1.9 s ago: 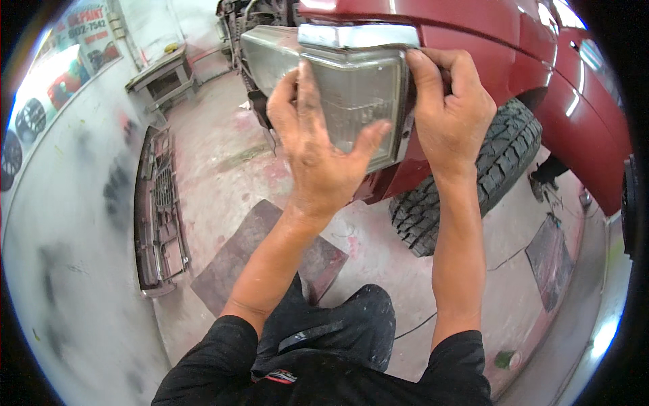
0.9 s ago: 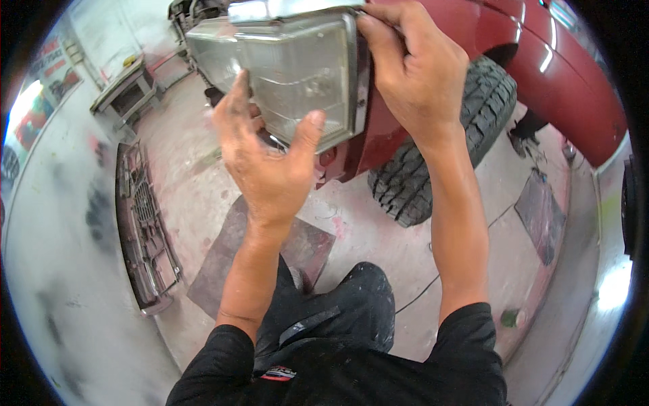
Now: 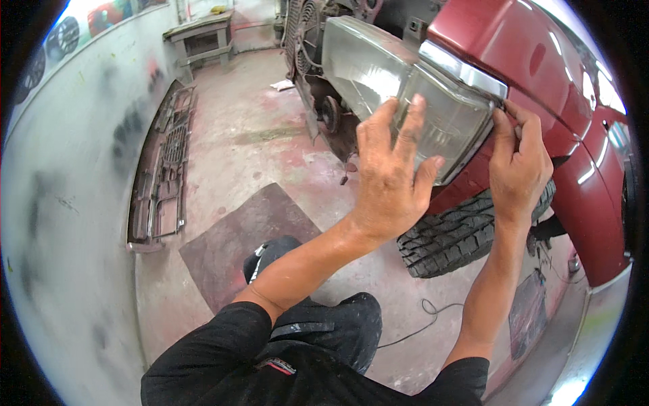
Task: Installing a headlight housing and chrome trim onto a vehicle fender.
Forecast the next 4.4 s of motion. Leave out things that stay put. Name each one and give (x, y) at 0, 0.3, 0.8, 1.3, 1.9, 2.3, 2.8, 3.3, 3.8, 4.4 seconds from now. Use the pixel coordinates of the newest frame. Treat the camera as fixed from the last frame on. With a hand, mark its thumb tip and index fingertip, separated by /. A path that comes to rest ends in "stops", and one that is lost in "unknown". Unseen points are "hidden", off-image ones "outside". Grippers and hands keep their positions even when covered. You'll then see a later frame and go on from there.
clear corner light housing with chrome trim: (448, 114) (457, 114) (440, 122) (441, 121) (436, 117) (448, 122) (438, 118) stops
small metal screw: (500, 104) (502, 105) (504, 107) (507, 110) (510, 113) (510, 113) (510, 113) (510, 113) (510, 113) hidden
small metal screw: hidden hidden hidden hidden hidden hidden (453, 199) (447, 185) (459, 162) (457, 158)
left hand: (435, 161)/(418, 97) (442, 157)/(428, 92) (438, 156)/(417, 92) (438, 148)/(409, 80) (424, 145)/(398, 77) (429, 143)/(417, 82) (429, 140)/(413, 75) (427, 134)/(420, 80) (424, 143)/(408, 73) (422, 144)/(412, 75)
right hand: (502, 111)/(508, 110) (507, 106)/(514, 115) (506, 114)/(514, 110) (449, 226)/(436, 228) (366, 286)/(360, 281) (368, 286)/(360, 286) (454, 210)/(452, 198) (446, 196)/(446, 188) (453, 174)/(463, 171) (453, 166)/(461, 163)

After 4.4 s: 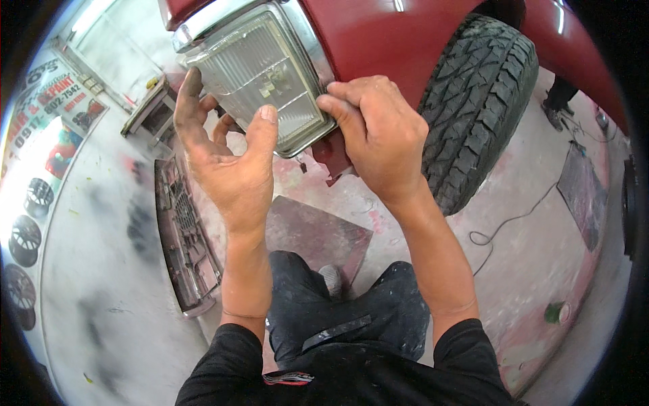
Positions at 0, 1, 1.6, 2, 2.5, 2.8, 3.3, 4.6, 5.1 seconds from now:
clear corner light housing with chrome trim: (262, 79) (261, 78) (259, 79) (264, 81) (270, 83) (270, 84) (272, 85) (281, 64) (279, 70)
small metal screw: (326, 90) (332, 93) (332, 90) (334, 88) (337, 85) (333, 88) (337, 87) (344, 82) (346, 89)
left hand: (267, 113)/(197, 74) (301, 132)/(216, 101) (300, 133)/(214, 99) (305, 137)/(215, 106) (310, 134)/(219, 101) (309, 135)/(220, 102) (309, 134)/(221, 103) (312, 138)/(243, 107) (309, 136)/(241, 109)
right hand: (328, 102)/(337, 92) (340, 109)/(341, 84) (336, 101)/(343, 92) (333, 105)/(348, 98) (336, 103)/(346, 84) (333, 104)/(345, 88) (342, 102)/(346, 86) (352, 97)/(356, 87) (350, 95)/(370, 94)

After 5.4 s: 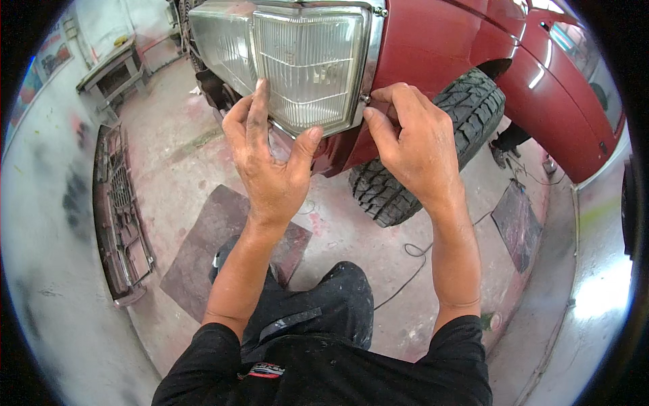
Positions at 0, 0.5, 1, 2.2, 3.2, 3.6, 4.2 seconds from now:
clear corner light housing with chrome trim: (314, 63) (316, 68) (314, 72) (314, 68) (319, 66) (291, 69) (289, 68)
left hand: (320, 130)/(261, 82) (321, 133)/(264, 83) (321, 129)/(262, 82) (320, 130)/(264, 80) (316, 126)/(266, 78) (300, 122)/(254, 83) (298, 121)/(250, 81)
right hand: (371, 112)/(384, 106) (375, 111)/(385, 108) (367, 107)/(385, 109) (367, 94)/(380, 106) (379, 33)/(384, 34) (364, 38)/(369, 37) (349, 30)/(352, 18)

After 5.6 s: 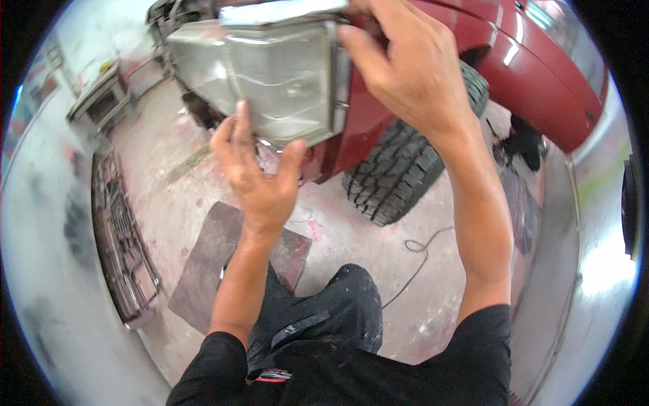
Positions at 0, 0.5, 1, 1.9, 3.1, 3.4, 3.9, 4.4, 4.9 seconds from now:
clear corner light housing with chrome trim: (286, 77) (293, 82) (293, 82) (264, 85) (292, 82) (309, 72) (318, 72) (340, 76) (379, 74)
left hand: (299, 140)/(241, 103) (314, 149)/(245, 104) (312, 152)/(246, 105) (280, 149)/(237, 108) (308, 159)/(243, 119) (285, 157)/(247, 130) (272, 148)/(280, 136) (288, 152)/(296, 141) (270, 152)/(268, 132)
right hand: (355, 18)/(367, 15) (351, 18)/(366, 13) (357, 22)/(373, 21) (333, 41)/(336, 39) (331, 152)/(351, 127) (327, 146)/(349, 125) (333, 158)/(355, 132) (347, 156)/(373, 138) (356, 156)/(378, 136)

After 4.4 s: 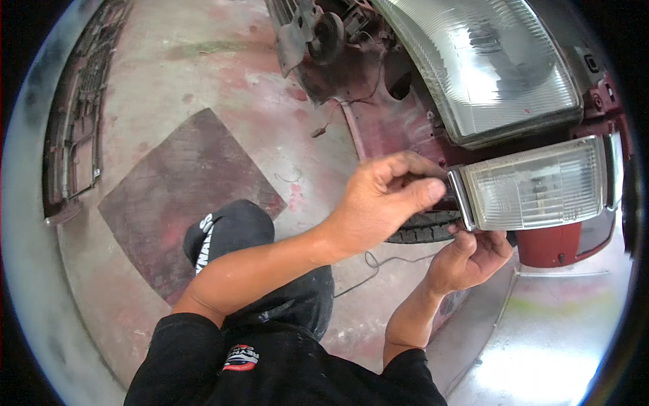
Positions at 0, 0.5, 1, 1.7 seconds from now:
clear corner light housing with chrome trim: (535, 185) (542, 201) (496, 137) (509, 131)
left hand: (435, 185)/(439, 173) (427, 175)/(422, 135) (460, 204)/(441, 156) (458, 180)/(485, 104)
right hand: (467, 227)/(489, 225) (468, 228)/(495, 230) (431, 198)/(461, 203) (332, 274)/(334, 272)

